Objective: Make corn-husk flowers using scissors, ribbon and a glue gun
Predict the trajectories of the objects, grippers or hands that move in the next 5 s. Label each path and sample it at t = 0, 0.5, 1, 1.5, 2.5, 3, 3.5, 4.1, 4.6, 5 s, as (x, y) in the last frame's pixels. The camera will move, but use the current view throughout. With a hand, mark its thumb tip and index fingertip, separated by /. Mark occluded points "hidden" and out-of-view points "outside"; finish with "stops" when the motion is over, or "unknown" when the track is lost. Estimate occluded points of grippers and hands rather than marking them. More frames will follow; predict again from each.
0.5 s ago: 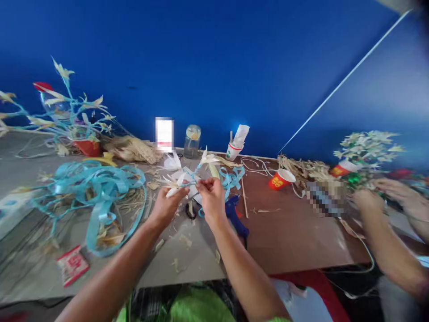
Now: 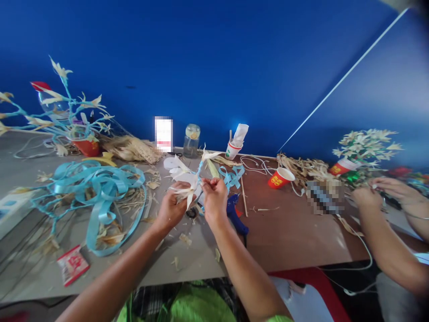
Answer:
corn-husk flower sprig with blue ribbon-wrapped stem: (197, 174) (200, 172) (217, 166) (202, 159) (176, 166) (183, 166) (170, 165) (174, 167) (178, 164) (180, 165)
white paper sheet: (187, 180) (187, 180) (187, 180) (187, 180) (187, 180) (187, 180) (187, 180) (191, 183) (196, 171) (201, 177)
left hand: (196, 196)/(194, 197) (188, 192)/(185, 182) (190, 194)/(190, 198) (191, 191)/(194, 184) (184, 189)/(182, 190) (184, 190)/(182, 190) (176, 183)/(173, 183) (177, 186)/(175, 185) (178, 186)/(176, 187) (180, 188)/(178, 189)
right hand: (203, 183)/(213, 183) (206, 180)/(217, 182) (218, 173)/(225, 177) (201, 166)/(211, 170) (201, 188)/(198, 193) (202, 188)/(200, 185) (239, 167)/(235, 181) (193, 199)/(198, 188) (205, 182)/(212, 173) (196, 205)/(194, 201)

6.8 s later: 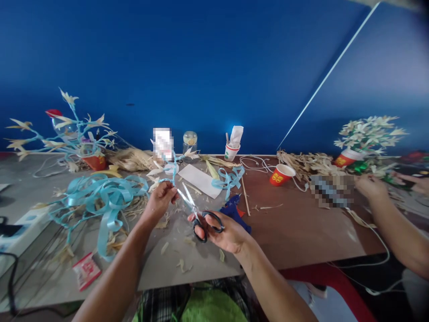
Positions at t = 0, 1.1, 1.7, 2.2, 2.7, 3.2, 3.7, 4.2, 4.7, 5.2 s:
corn-husk flower sprig with blue ribbon-wrapped stem: (173, 171) (174, 175) (175, 176) (178, 177) (181, 177) (182, 177) stops
black-handled scissors: (198, 215) (200, 211) (197, 214) (195, 217) (193, 220) (190, 219) (189, 217) stops
left hand: (179, 188)/(175, 191) (178, 192)/(177, 192) (180, 194)/(180, 194) (183, 195)/(183, 195) (186, 197)/(184, 199) (188, 196)/(185, 199) stops
right hand: (208, 217)/(193, 222) (203, 213)/(194, 219) (195, 218)/(189, 216) (202, 223)/(185, 221) (188, 231)/(186, 216) (187, 230)/(186, 213) (185, 226)/(186, 214) (186, 227)/(185, 212) (186, 226)/(185, 221) (184, 224)/(181, 216)

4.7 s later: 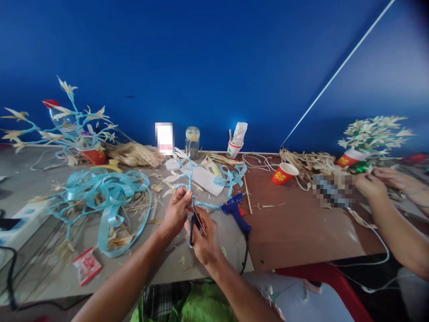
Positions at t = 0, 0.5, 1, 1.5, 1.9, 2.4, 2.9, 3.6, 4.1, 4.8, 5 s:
corn-husk flower sprig with blue ribbon-wrapped stem: (189, 174) (187, 173) (190, 174) (188, 173) (185, 172) (187, 173) (178, 174) stops
black-handled scissors: (194, 216) (193, 214) (196, 213) (195, 213) (193, 214) (193, 212) (226, 192) (203, 185) stops
left hand: (192, 192)/(189, 199) (192, 191)/(187, 199) (194, 193)/(189, 201) (193, 194)/(189, 202) (189, 190)/(184, 196) (191, 192)/(186, 200) (185, 186)/(183, 189) (187, 188)/(187, 191) stops
right hand: (188, 223)/(187, 219) (186, 222)/(183, 213) (189, 219)/(186, 212) (189, 222)/(185, 215) (191, 226)/(183, 222) (189, 221)/(184, 217) (212, 197)/(215, 188) (194, 192)/(198, 179) (193, 192)/(198, 181) stops

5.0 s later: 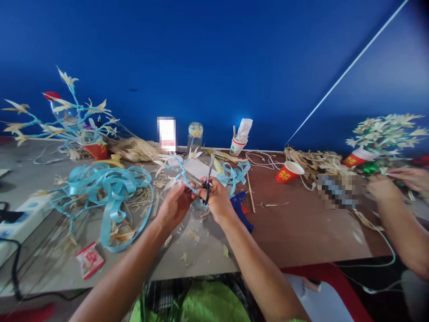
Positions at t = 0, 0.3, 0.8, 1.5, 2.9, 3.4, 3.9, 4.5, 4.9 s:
black-handled scissors: (208, 183) (208, 182) (207, 183) (204, 192) (196, 198) stops
blue hot glue gun: (239, 207) (239, 207) (239, 207) (239, 207) (238, 206) (268, 195) (221, 201) (216, 205) (214, 206)
left hand: (188, 184)/(192, 187) (193, 189)/(191, 191) (195, 188)/(191, 192) (190, 186)/(189, 189) (192, 189)/(190, 190) (190, 188)/(192, 181) (187, 186)/(184, 191) (189, 189)/(190, 186) (188, 188)/(191, 185)
right hand: (197, 190)/(203, 181) (198, 192)/(203, 181) (199, 188)/(203, 181) (203, 204)/(205, 189) (240, 221)/(242, 208) (262, 202)/(253, 196) (219, 208)/(217, 215) (216, 213)/(215, 214) (214, 215)/(215, 218)

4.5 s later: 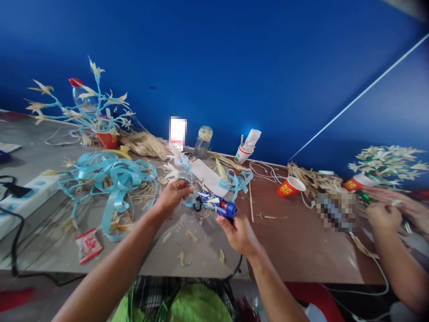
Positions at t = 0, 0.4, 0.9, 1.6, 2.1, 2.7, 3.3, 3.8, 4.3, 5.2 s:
corn-husk flower sprig with blue ribbon-wrapped stem: (186, 171) (185, 171) (185, 170) (184, 170) (184, 170) (186, 172) (181, 172) (179, 177) (176, 173) (191, 167)
blue hot glue gun: (222, 207) (219, 208) (223, 209) (229, 212) (238, 208) (239, 213) stops
left hand: (194, 189)/(195, 186) (194, 188)/(196, 186) (193, 188)/(195, 184) (193, 185)/(194, 182) (193, 186)/(195, 183) (195, 187)/(195, 186) (195, 187)/(196, 186) (197, 189)/(194, 189) (196, 188)/(194, 191) (203, 189)/(201, 194)
right hand: (219, 216)/(217, 217) (217, 217)/(217, 221) (220, 217)/(221, 224) (225, 221)/(223, 226) (237, 214)/(244, 205) (200, 207)/(199, 203) (204, 201)/(204, 205) (204, 202)/(203, 206) (204, 204)/(204, 206) (199, 200)/(202, 207)

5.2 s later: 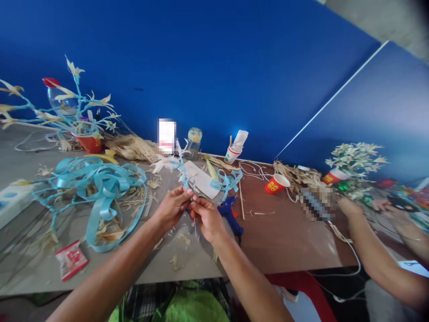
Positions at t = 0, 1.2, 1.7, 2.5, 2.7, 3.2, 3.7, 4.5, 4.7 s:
corn-husk flower sprig with blue ribbon-wrapped stem: (182, 170) (195, 178) (204, 171) (209, 176) (211, 178) (205, 168) (189, 176) (199, 174) (207, 172)
left hand: (194, 191)/(192, 196) (200, 210)/(199, 199) (196, 200)/(202, 187) (188, 192)/(198, 189) (193, 195)/(195, 198) (196, 198)/(192, 202) (192, 204)/(189, 208) (194, 198)/(197, 204) (190, 190)/(191, 189)
right hand: (190, 203)/(193, 209) (194, 197)/(197, 199) (200, 188)/(197, 191) (199, 192)/(201, 184) (198, 191)/(200, 186) (197, 186)/(197, 187) (188, 196)/(192, 196) (199, 188)/(197, 193) (204, 185)/(202, 190)

